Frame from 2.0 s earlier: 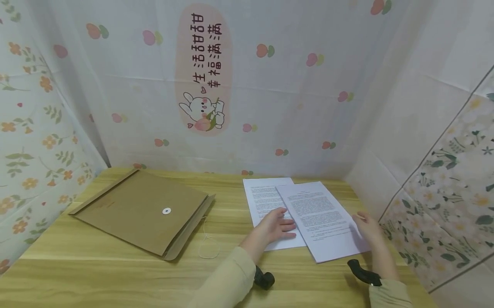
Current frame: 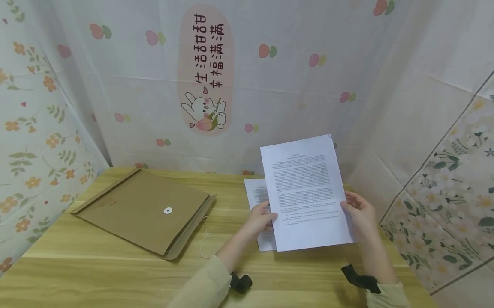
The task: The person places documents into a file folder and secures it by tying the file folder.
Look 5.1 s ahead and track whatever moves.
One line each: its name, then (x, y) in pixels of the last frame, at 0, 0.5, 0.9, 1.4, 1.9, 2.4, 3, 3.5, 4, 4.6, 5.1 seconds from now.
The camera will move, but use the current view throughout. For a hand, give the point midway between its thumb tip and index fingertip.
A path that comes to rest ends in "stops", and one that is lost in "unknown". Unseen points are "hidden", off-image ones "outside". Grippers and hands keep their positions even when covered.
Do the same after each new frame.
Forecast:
thick stack of printed pages: (306, 193) (299, 198) (280, 180) (272, 174) (268, 183) (261, 194) (246, 214) (242, 229) (240, 231) (238, 235) (240, 227)
left hand: (279, 208) (276, 207) (259, 194) (256, 196) (229, 188) (207, 194) (191, 211) (186, 235) (178, 238) stops
right hand: (345, 197) (339, 196) (327, 198) (304, 205) (309, 205) (312, 207) (292, 224) (288, 233) (288, 235) (287, 236) (285, 225)

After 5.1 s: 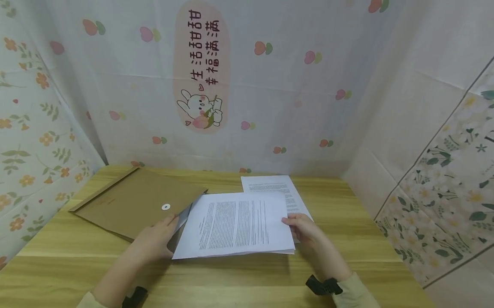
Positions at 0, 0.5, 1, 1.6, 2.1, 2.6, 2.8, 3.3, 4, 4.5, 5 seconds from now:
thick stack of printed pages: (237, 224) (226, 220) (211, 229) (200, 227) (196, 223) (191, 221) (190, 220) (193, 211) (194, 211) (199, 208) (199, 208)
left hand: (177, 238) (178, 240) (177, 238) (176, 237) (178, 239) (178, 239) (179, 239) (180, 239) (182, 239) (188, 241) (208, 227)
right hand: (281, 222) (270, 222) (252, 235) (229, 229) (218, 221) (205, 217) (201, 216) (195, 214) (195, 213) (208, 212) (231, 205)

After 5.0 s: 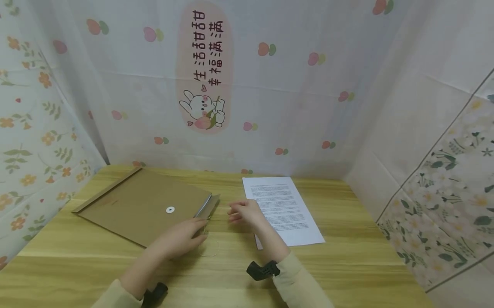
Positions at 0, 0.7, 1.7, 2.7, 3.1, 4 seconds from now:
thin stack of printed pages: (280, 209) (280, 209) (279, 210) (271, 209) (266, 203) (255, 203)
left hand: (209, 229) (237, 208) (243, 198) (253, 212) (248, 207) (238, 201)
right hand: (233, 206) (275, 198) (312, 206) (302, 207) (299, 209) (289, 197)

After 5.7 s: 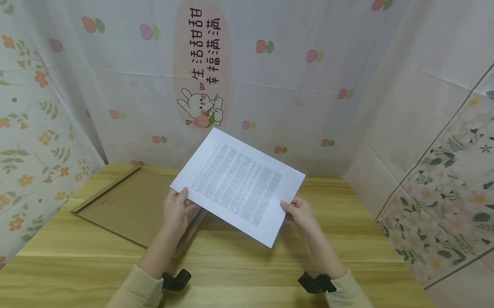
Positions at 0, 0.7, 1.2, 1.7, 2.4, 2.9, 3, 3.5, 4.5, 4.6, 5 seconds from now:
thin stack of printed pages: (239, 186) (244, 200) (243, 226) (242, 233) (242, 236) (242, 228) (241, 226) (232, 221) (209, 232) (208, 232) (204, 229)
left hand: (190, 185) (189, 204) (189, 235) (183, 238) (180, 237) (180, 239) (180, 239) (180, 239) (183, 241) stops
right hand: (283, 202) (289, 214) (287, 229) (288, 236) (288, 239) (285, 228) (284, 225) (279, 221) (240, 234) (236, 231) (221, 224)

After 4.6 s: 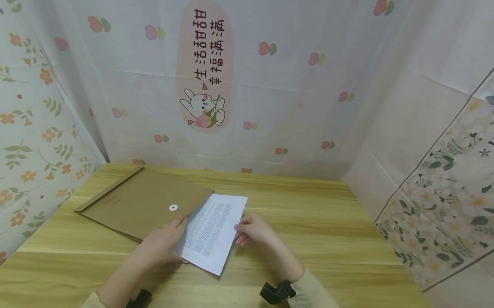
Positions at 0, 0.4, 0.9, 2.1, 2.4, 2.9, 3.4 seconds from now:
thin stack of printed pages: (208, 231) (205, 228) (203, 227) (203, 223) (202, 220) (206, 218) hidden
brown string-tie file folder: (150, 208) (152, 209) (156, 210) stops
left hand: (184, 240) (186, 240) (191, 240) (195, 241) (195, 240) (198, 244) (195, 239)
right hand: (236, 231) (221, 223) (213, 223) (209, 221) (206, 218) (207, 220) (224, 211)

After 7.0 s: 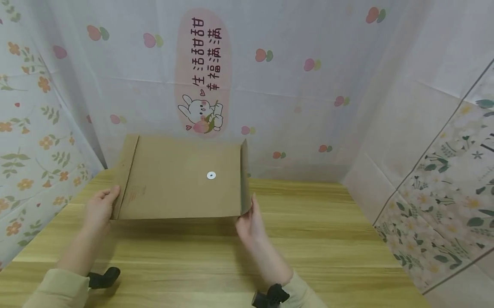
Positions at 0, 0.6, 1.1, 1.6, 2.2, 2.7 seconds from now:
brown string-tie file folder: (181, 179) (223, 167) (236, 181) (242, 198) (246, 205) (246, 205)
left hand: (120, 190) (165, 198) (174, 187) (207, 188) (213, 163) (207, 145)
right hand: (249, 193) (254, 184) (273, 180) (277, 177) (286, 167) (294, 144)

